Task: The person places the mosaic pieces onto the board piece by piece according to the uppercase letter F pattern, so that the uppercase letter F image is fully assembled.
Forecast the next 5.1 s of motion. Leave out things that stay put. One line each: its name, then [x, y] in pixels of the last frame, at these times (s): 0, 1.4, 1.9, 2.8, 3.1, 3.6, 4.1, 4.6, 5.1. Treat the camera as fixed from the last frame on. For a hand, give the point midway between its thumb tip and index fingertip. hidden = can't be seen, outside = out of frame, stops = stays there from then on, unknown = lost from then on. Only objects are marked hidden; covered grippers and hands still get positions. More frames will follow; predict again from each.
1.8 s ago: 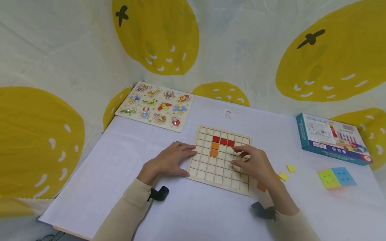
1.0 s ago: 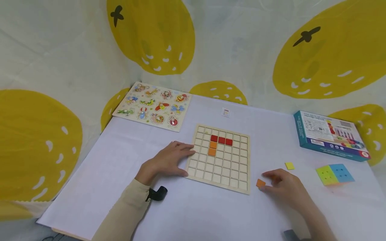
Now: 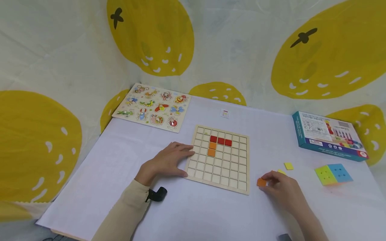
orange square mosaic tile: [261, 182] [259, 161] [246, 160] [213, 160] stops
right hand: [266, 185] [263, 161] [251, 161] [218, 162] [216, 163] [215, 164] [215, 164] [217, 164] [248, 163]

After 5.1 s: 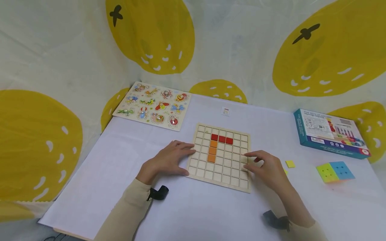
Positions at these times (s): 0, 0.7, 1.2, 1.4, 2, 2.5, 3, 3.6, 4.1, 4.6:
orange square mosaic tile: [274, 174] [274, 173] [274, 175] [274, 173] [275, 165] [264, 165] [252, 166] [235, 166] [215, 168] [211, 167]
right hand: [249, 161] [280, 175] [279, 177] [280, 175] [281, 166] [270, 167] [256, 169] [239, 169] [219, 172] [215, 171]

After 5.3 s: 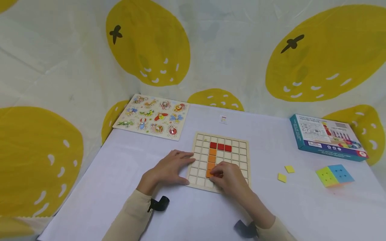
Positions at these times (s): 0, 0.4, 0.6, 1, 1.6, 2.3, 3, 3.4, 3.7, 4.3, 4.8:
yellow square mosaic tile: [282, 177] [282, 177] [282, 177] [282, 177] [282, 177] [282, 177] [283, 179] [285, 177] [283, 170] [272, 165] [248, 163]
right hand: [213, 179] [214, 179] [214, 179] [214, 178] [244, 170] [282, 179] [287, 180] [287, 178] [285, 171] [276, 168] [253, 165]

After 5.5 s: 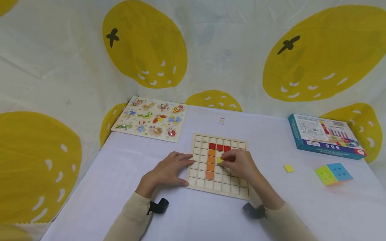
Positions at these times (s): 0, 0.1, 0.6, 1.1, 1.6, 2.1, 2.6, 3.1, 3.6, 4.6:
yellow square mosaic tile: [289, 169] [289, 169] [289, 169] [289, 169] [289, 169] [289, 169] [289, 169] [289, 169] [288, 168] [278, 163]
right hand: [225, 162] [224, 163] [224, 164] [224, 164] [224, 164] [252, 160] [287, 164] [294, 168] [294, 170] [284, 164]

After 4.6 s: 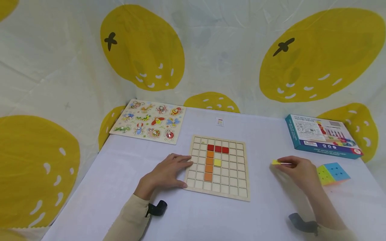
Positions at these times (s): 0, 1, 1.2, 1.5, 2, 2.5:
yellow square mosaic tile: [276, 163] [240, 163] [234, 163] [230, 164] [225, 163] [225, 163]
right hand: [282, 164] [245, 166] [239, 166] [235, 166] [231, 167] [230, 167]

